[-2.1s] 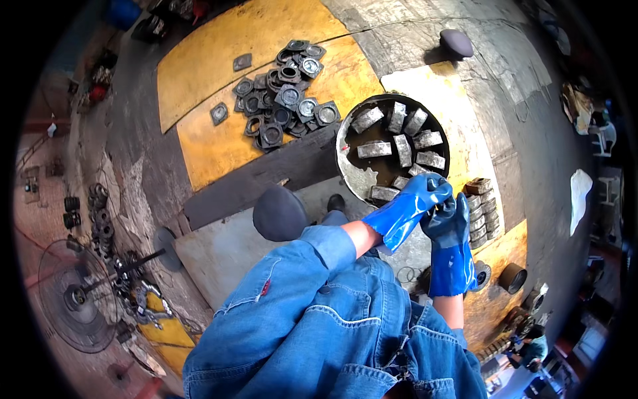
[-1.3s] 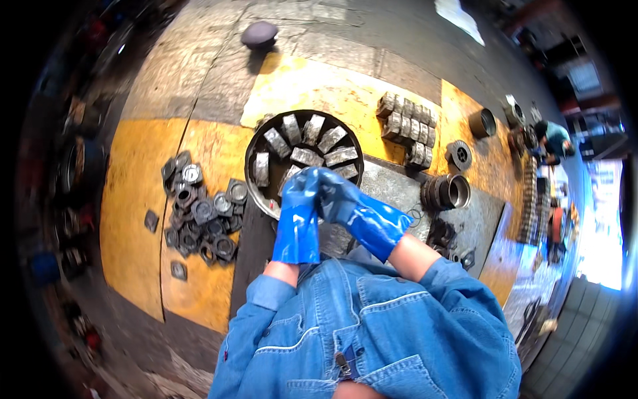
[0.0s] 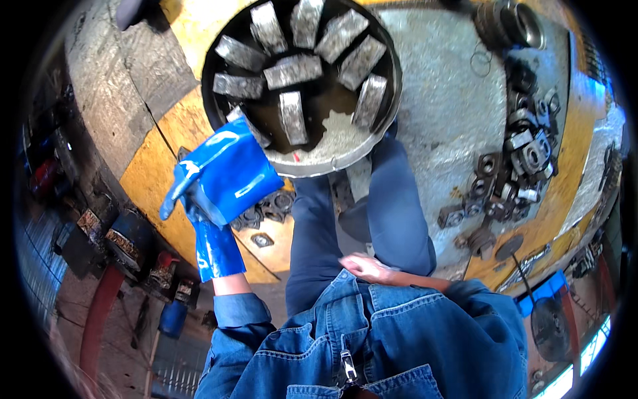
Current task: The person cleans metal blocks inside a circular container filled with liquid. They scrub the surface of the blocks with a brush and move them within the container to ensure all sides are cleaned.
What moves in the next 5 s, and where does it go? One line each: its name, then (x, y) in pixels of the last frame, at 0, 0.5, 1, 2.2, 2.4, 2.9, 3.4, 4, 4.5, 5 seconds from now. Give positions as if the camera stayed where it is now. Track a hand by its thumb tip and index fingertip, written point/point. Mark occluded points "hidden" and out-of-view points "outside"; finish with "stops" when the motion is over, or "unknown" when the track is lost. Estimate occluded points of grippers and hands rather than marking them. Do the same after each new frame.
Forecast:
red-handled brush: (296, 157) (296, 157) (296, 157) (296, 157) (296, 157) (296, 157) (296, 157) (296, 157) (296, 157) (294, 142)
left hand: (215, 178)/(204, 164) (231, 167)/(222, 159) (248, 179)/(235, 172) (238, 175)/(253, 160) (242, 168)/(257, 154) (257, 153)/(265, 150) (278, 158)/(291, 147) (326, 181)/(329, 169) (215, 154)/(222, 135) (193, 150)/(199, 129)
right hand: (347, 275)/(342, 264) (339, 309)/(336, 314) (338, 251)/(342, 256) (397, 189)/(379, 183) (387, 187)/(376, 185) (351, 199)/(334, 188) (322, 224)/(305, 219) (321, 169)/(304, 158) (328, 135)/(317, 114) (293, 131)/(292, 129)

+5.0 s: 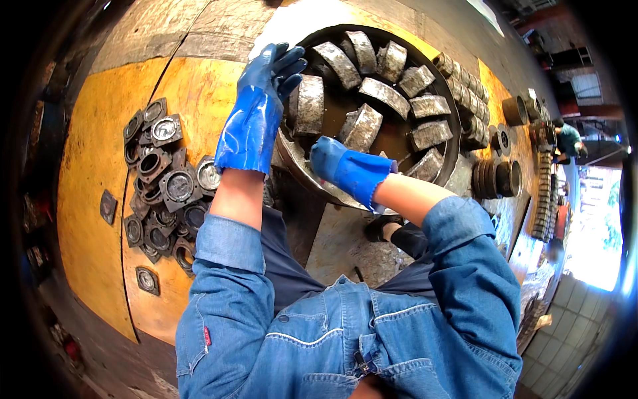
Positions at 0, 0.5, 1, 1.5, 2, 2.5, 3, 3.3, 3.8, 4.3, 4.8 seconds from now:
red-handled brush: (318, 165) (316, 158) (396, 135) (393, 119) (376, 155) (382, 123) (376, 174) (380, 159) (367, 161) (368, 174) (404, 107)
left hand: (268, 46)/(285, 46) (267, 57)/(285, 58) (290, 62)/(305, 64) (296, 65)/(311, 69) (298, 65)/(315, 69) (299, 65)/(315, 68) (299, 66)/(315, 69) (301, 62)/(315, 67) (301, 62)/(310, 61) (304, 61)/(312, 58) (295, 61)/(306, 61)
right hand: (311, 162)/(309, 162) (321, 166)/(321, 162) (388, 137)/(385, 126) (389, 117)/(385, 115) (365, 152)/(362, 145) (372, 121)/(371, 122) (365, 176)/(367, 177) (369, 165)/(374, 167) (367, 158)/(362, 152) (363, 168)/(357, 163) (391, 102)/(394, 103)

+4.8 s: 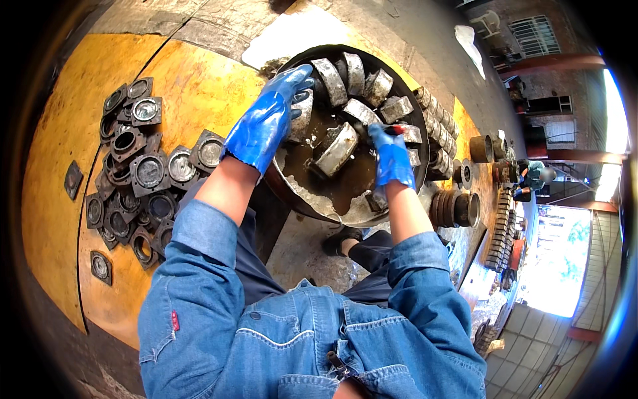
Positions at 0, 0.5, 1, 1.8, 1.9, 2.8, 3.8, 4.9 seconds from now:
red-handled brush: (385, 131) (357, 169) (402, 200) (368, 205) (354, 189) (425, 184) (344, 180) (394, 167)
left hand: (302, 69)/(308, 71) (315, 73)/(324, 82) (320, 86)/(326, 93) (320, 86)/(326, 93) (319, 84)/(325, 92) (324, 87)/(329, 95) (331, 160)/(324, 137) (312, 167)/(297, 148)
right hand: (374, 125)/(375, 126) (343, 170)/(344, 171) (402, 196)/(402, 191) (367, 196)/(368, 195) (346, 190)/(349, 195) (418, 176)/(419, 179) (339, 181)/(341, 181) (400, 162)/(396, 159)

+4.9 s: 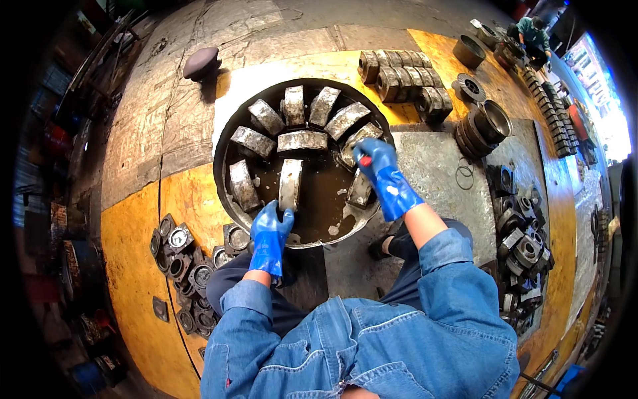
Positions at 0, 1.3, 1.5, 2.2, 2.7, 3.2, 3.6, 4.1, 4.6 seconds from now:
red-handled brush: (359, 157) (375, 124) (351, 155) (348, 171) (375, 127) (322, 195) (331, 139) (290, 138) (331, 173)
right hand: (360, 148)/(356, 148) (369, 121)/(373, 124) (350, 148)/(350, 147) (341, 162)/(341, 161) (372, 127)/(374, 129) (325, 194)/(327, 191) (324, 142)/(322, 138) (284, 143)/(283, 139) (324, 175)/(324, 172)

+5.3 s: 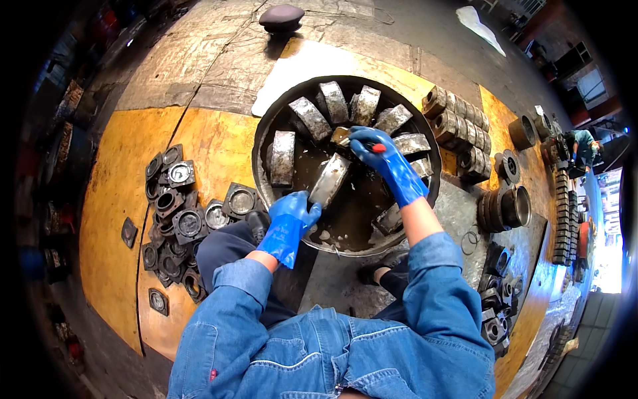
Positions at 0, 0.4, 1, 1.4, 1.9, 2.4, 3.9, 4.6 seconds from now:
red-handled brush: (360, 143) (371, 136) (363, 190) (396, 165) (436, 134) (393, 165) (397, 157) (366, 178)
right hand: (356, 143)/(356, 137) (363, 136)/(362, 132) (357, 191)/(360, 186) (393, 159)/(393, 156) (431, 129)/(428, 134) (391, 161)/(388, 157) (398, 147)/(396, 147) (367, 186)/(368, 184)

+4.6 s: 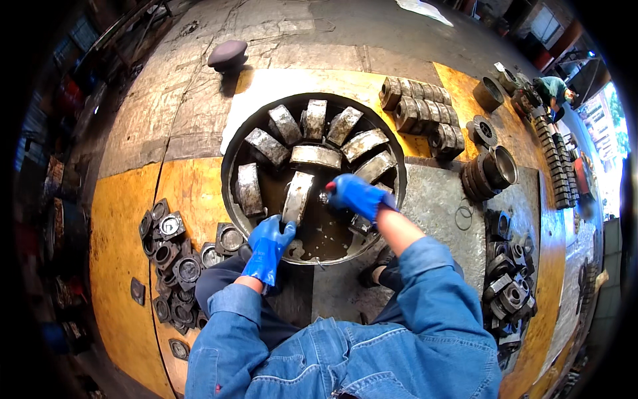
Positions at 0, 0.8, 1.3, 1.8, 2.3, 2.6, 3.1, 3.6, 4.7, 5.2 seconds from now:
red-handled brush: (329, 190) (361, 110) (356, 111) (340, 146) (322, 201) (340, 150) (359, 109) (341, 173) (325, 100) (325, 126)
left hand: (293, 225)/(279, 217) (294, 232)/(279, 225) (293, 232)/(279, 225) (295, 229)/(280, 223) (296, 228)/(281, 221) (295, 230)/(278, 223) (251, 184)/(253, 182) (225, 172)/(236, 169) (239, 171)/(251, 170) (242, 171)/(255, 169)
right hand: (331, 196)/(333, 194) (351, 112)/(351, 114) (350, 111)/(348, 113) (336, 149)/(337, 148) (328, 207)/(328, 202) (332, 151)/(330, 148) (352, 109)/(352, 111) (333, 174)/(332, 170) (318, 103)/(320, 102) (317, 125)/(314, 121)

